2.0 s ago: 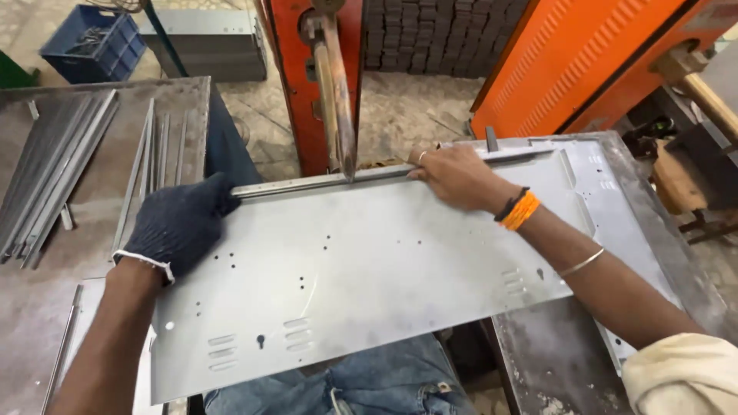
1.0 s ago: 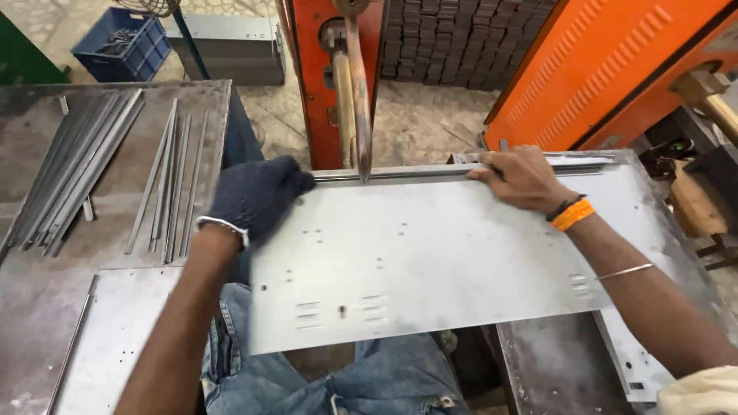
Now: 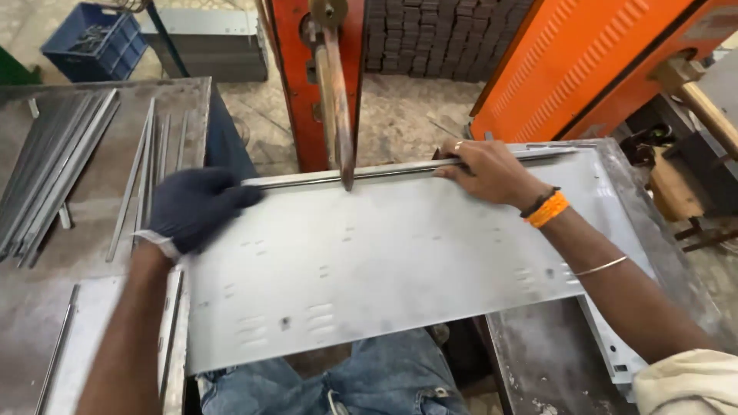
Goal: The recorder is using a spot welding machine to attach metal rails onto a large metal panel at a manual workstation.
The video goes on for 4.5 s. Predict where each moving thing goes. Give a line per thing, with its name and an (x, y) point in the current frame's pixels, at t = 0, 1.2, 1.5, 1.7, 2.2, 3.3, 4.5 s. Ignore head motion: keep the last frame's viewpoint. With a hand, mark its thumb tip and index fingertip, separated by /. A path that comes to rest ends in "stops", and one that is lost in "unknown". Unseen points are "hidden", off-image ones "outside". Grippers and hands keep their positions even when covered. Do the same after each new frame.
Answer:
large perforated metal panel: (386, 259) (244, 281) (241, 281) (193, 287) (154, 298) (284, 368) outside
long metal spacer strip: (404, 167) (280, 184) (266, 185) (213, 186) (164, 199) (300, 288) (292, 274)
thin metal rail: (404, 173) (280, 191) (266, 191) (213, 193) hidden hidden hidden
left hand: (259, 194)/(238, 197) (322, 190)/(296, 195) (312, 184)/(289, 191) (268, 190)/(240, 197) (233, 201)/(210, 206) (338, 301)/(309, 293) (9, 407)/outside
right hand: (437, 172)/(445, 156) (363, 181)/(373, 174) (372, 177)/(371, 161) (388, 175)/(378, 163) (401, 190)/(369, 178) (384, 284)/(384, 251) (350, 275)/(354, 274)

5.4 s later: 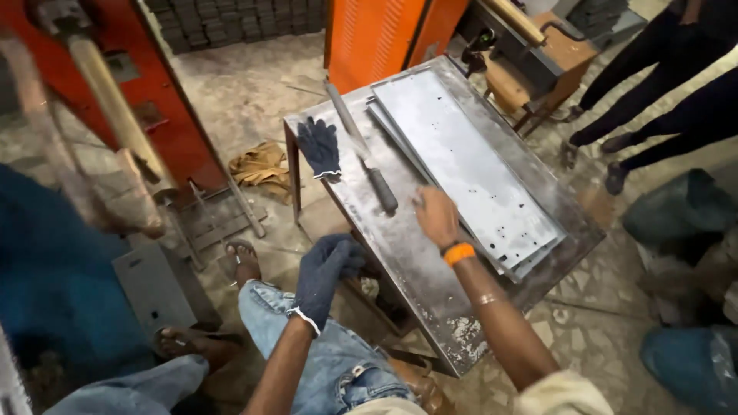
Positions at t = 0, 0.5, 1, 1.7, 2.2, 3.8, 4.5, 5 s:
large perforated metal panel: (467, 167) (467, 160) (369, 145) (201, 286) (74, 331) (111, 261) (122, 277) (135, 287)
long metal spacer strip: (388, 223) (458, 186) (450, 107) (518, 49) (282, 151) (153, 153) (117, 156) (116, 163)
left hand: (345, 244)/(352, 240) (335, 243)/(343, 242) (331, 207)/(321, 192) (183, 386)/(189, 362) (205, 307)/(197, 281) outside unknown
right hand: (416, 201)/(418, 199) (439, 168)/(438, 168) (439, 150)/(465, 171) (525, 99)/(509, 119) (270, 163)/(254, 156) (155, 159)/(170, 148) (132, 150)/(134, 137) (131, 148)/(146, 142)

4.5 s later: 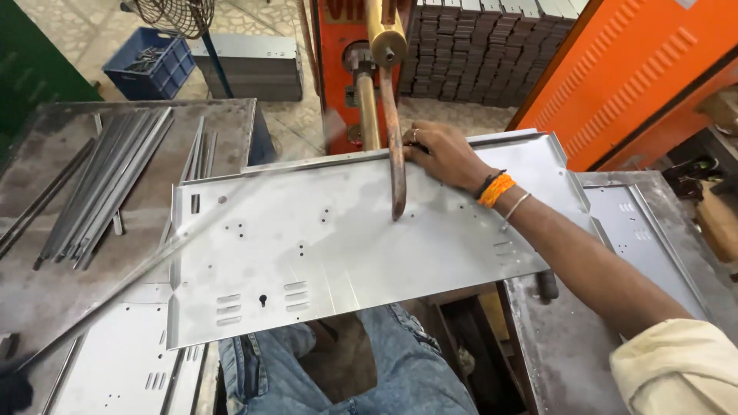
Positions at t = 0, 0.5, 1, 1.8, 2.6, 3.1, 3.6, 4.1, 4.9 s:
large perforated metal panel: (369, 236) (367, 246) (373, 248) (372, 242) (373, 236) (367, 245) (372, 260) (391, 294) (445, 285)
long metal spacer strip: (392, 152) (386, 156) (383, 158) (371, 157) (373, 156) (384, 156) (392, 173) (409, 202) (462, 198)
thin metal rail: hidden (358, 203) (383, 169) (373, 166) (374, 164) (384, 164) (392, 179) (408, 209) (461, 205)
right hand: (405, 152)/(408, 143) (402, 150)/(410, 149) (404, 158)/(406, 158) (379, 167)/(392, 156) (380, 165)/(406, 161) (407, 160)/(419, 154) (421, 171)/(436, 174) (436, 203)/(446, 199) (470, 204)/(481, 199)

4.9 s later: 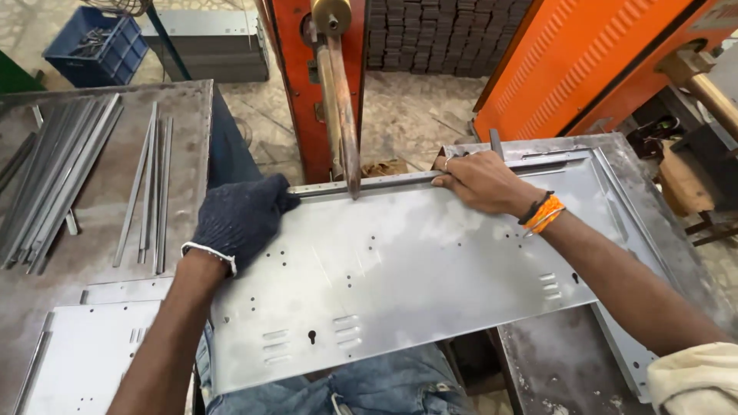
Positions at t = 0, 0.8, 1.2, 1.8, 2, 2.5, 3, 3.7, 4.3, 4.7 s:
large perforated metal panel: (415, 265) (482, 257) (492, 261) (345, 277) (310, 279) (270, 299) (256, 300) (175, 325) (264, 367) (283, 382)
long metal spacer strip: (427, 175) (468, 167) (478, 171) (360, 173) (328, 186) (293, 200) (276, 202) (187, 225) (280, 300) (291, 309)
thin metal rail: (427, 182) (468, 174) (478, 178) (359, 180) (328, 192) (293, 207) (276, 209) (187, 231) hidden hidden
left hand: (286, 200)/(277, 202) (316, 173)/(318, 177) (325, 180)/(332, 181) (189, 212)/(178, 205) (172, 217)/(155, 207) (326, 202)/(313, 201) (314, 201)/(295, 203) (239, 228)/(209, 234) (321, 293)/(287, 300) (336, 323)/(308, 310)
right hand: (436, 181)/(448, 175) (483, 171)/(495, 167) (490, 173)/(517, 174) (432, 166)/(437, 159) (404, 179)/(419, 176) (378, 193)/(393, 187) (382, 189)/(399, 183) (402, 192)/(394, 190) (415, 262)/(403, 241) (381, 302)/(380, 267)

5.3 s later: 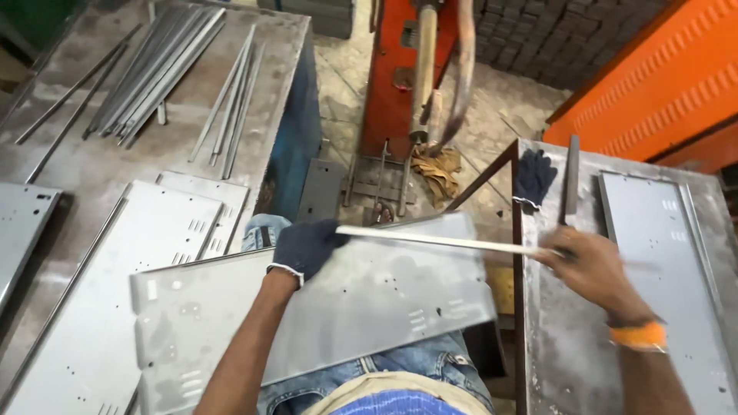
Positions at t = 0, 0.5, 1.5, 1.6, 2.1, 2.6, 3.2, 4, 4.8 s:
large perforated metal panel: (311, 311) (147, 309) hidden hidden hidden hidden hidden (156, 247) (156, 247)
large perforated metal panel: (669, 277) (669, 277) (669, 277) (669, 277) (682, 285) (710, 233) (599, 227) (439, 161) (423, 150)
long metal spacer strip: (496, 247) (395, 208) (553, 273) (596, 278) (634, 292) (724, 250) outside (567, 145) (501, 101)
left hand: (343, 243)/(335, 237) (89, 272)/(84, 267) (489, 235)/(493, 228) (500, 240)/(503, 232) (511, 255)/(515, 260) (538, 241)/(537, 239) (496, 235)/(500, 219) (440, 214)/(457, 192) (342, 227)/(337, 222)
right hand: (533, 255)/(538, 250) (451, 247)/(450, 254) (542, 268)/(549, 269) (587, 269)/(592, 271) (631, 280)/(631, 276) (697, 240)/(735, 266) outside (546, 148)/(555, 139) (484, 97)/(489, 97)

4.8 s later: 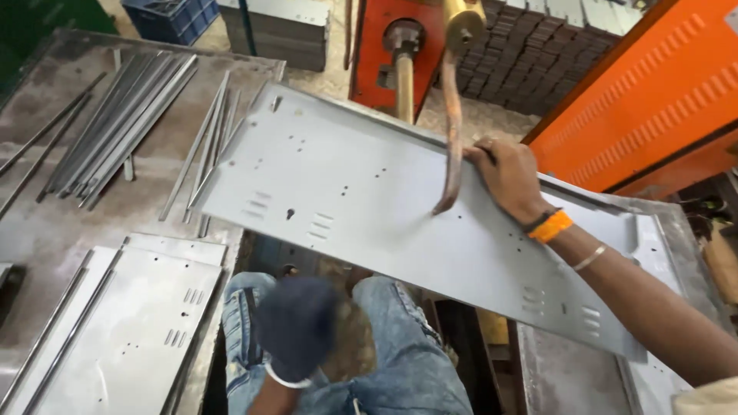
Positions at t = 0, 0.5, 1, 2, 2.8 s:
long metal spacer strip: (484, 156) (476, 153) (472, 152) (469, 153) (467, 149)
thin metal rail: hidden (205, 146) (205, 146) (205, 159) (188, 166)
left hand: (336, 297)/(331, 292) (200, 219)/(190, 221) (183, 222)/(180, 228) (181, 228)/(178, 234) (164, 241)/(156, 253)
right hand: (468, 153)/(472, 151) (481, 161)/(482, 153) (480, 160)/(477, 152) (477, 158)/(475, 152) (469, 152)/(467, 146)

